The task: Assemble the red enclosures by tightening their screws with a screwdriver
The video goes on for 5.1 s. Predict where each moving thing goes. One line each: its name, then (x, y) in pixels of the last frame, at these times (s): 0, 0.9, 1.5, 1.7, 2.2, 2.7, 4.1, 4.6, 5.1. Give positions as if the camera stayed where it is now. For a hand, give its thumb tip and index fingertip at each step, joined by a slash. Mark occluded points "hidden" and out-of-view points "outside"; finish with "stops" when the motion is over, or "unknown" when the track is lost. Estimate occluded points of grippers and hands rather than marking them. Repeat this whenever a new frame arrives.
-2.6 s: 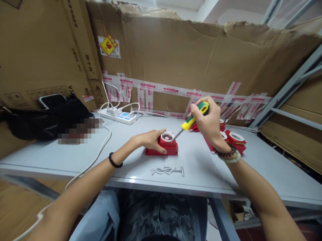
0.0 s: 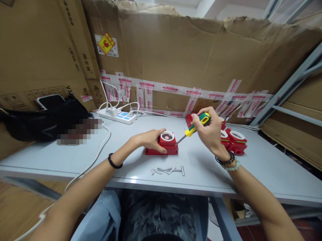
green and yellow screwdriver: (194, 128) (183, 126) (182, 125) (181, 126) (183, 128) (182, 127) (184, 127) (184, 127) (187, 128)
right hand: (194, 115)/(198, 117) (180, 117)/(177, 109) (177, 121)/(180, 106) (178, 122)/(179, 107) (179, 120)/(182, 108) (182, 122)/(181, 106) (186, 117)/(181, 107) (186, 119)/(182, 109) (190, 114)/(187, 110)

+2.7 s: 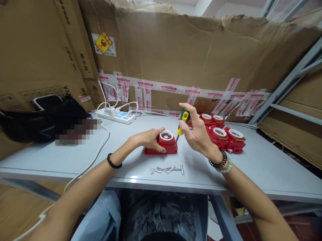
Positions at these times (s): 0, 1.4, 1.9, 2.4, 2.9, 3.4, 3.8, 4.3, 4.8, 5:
green and yellow screwdriver: (181, 126) (182, 126) (183, 126) (186, 127) (188, 128) (187, 127) (189, 128) (187, 128) (192, 127) (195, 130)
left hand: (166, 152)/(165, 137) (166, 152)/(165, 137) (166, 152)/(166, 137) (166, 152)/(165, 136) (166, 152)/(166, 137) (167, 152)/(165, 138) (167, 153)/(166, 138) (168, 153)/(166, 139) (171, 149)/(168, 133) (171, 132)/(166, 121)
right hand: (180, 121)/(179, 104) (185, 116)/(179, 106) (185, 117)/(180, 108) (189, 113)/(186, 108) (184, 115)/(196, 119) (191, 111)/(185, 116) (191, 111)/(191, 118) (181, 117)/(186, 116) (185, 123)/(191, 121) (188, 125)/(193, 125)

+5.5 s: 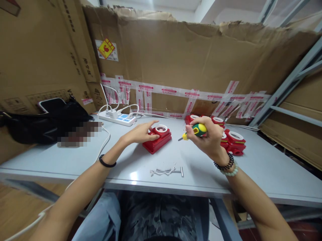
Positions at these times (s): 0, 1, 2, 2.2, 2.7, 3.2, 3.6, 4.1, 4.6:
green and yellow screwdriver: (194, 132) (195, 133) (181, 143) (182, 142) (195, 128) (195, 128) (193, 129) (193, 129) (183, 128)
red enclosure with white ring: (157, 139) (162, 142) (164, 143) stops
left hand: (159, 136)/(159, 122) (162, 147)/(165, 125) (167, 149)/(167, 127) stops
right hand: (186, 127)/(190, 126) (194, 116)/(197, 119) (176, 130)/(180, 132) (177, 130)/(182, 130) (199, 113)/(202, 115) (198, 113)/(201, 116) (194, 115)/(198, 118) (195, 115)/(199, 118) (185, 120)/(180, 111)

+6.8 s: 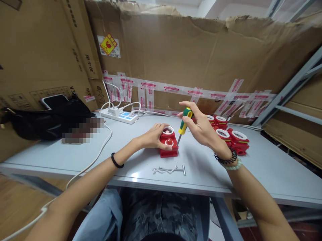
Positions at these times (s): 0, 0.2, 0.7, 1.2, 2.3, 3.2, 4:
right hand: (182, 116)/(178, 105) (180, 116)/(184, 111) (181, 118)/(185, 113) (186, 115)/(182, 108) (182, 115)/(189, 117) (183, 117)/(191, 115) (184, 118)/(186, 109)

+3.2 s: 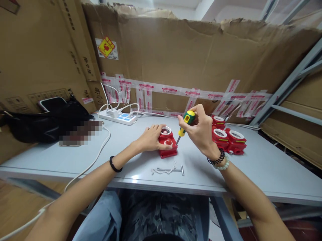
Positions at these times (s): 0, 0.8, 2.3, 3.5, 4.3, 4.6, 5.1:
green and yellow screwdriver: (184, 127) (186, 122) (171, 142) (194, 124) (186, 126) stops
left hand: (172, 148)/(168, 127) (168, 148)/(169, 132) stops
right hand: (180, 118)/(188, 116) (181, 118)/(183, 110) (169, 132)/(174, 126) (194, 112)/(200, 109) (187, 120)/(184, 105) (182, 119)/(185, 110) (184, 120)/(182, 103)

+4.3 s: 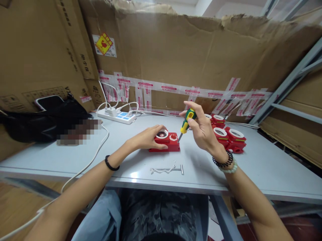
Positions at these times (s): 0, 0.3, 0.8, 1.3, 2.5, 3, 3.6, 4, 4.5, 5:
right hand: (187, 118)/(184, 103) (182, 118)/(185, 108) (184, 118)/(182, 101) (181, 123)/(183, 105) (188, 116)/(186, 106) (185, 114)/(186, 111) (189, 116)/(185, 106) (190, 118)/(187, 108) (188, 121)/(186, 109) (191, 118)/(190, 112)

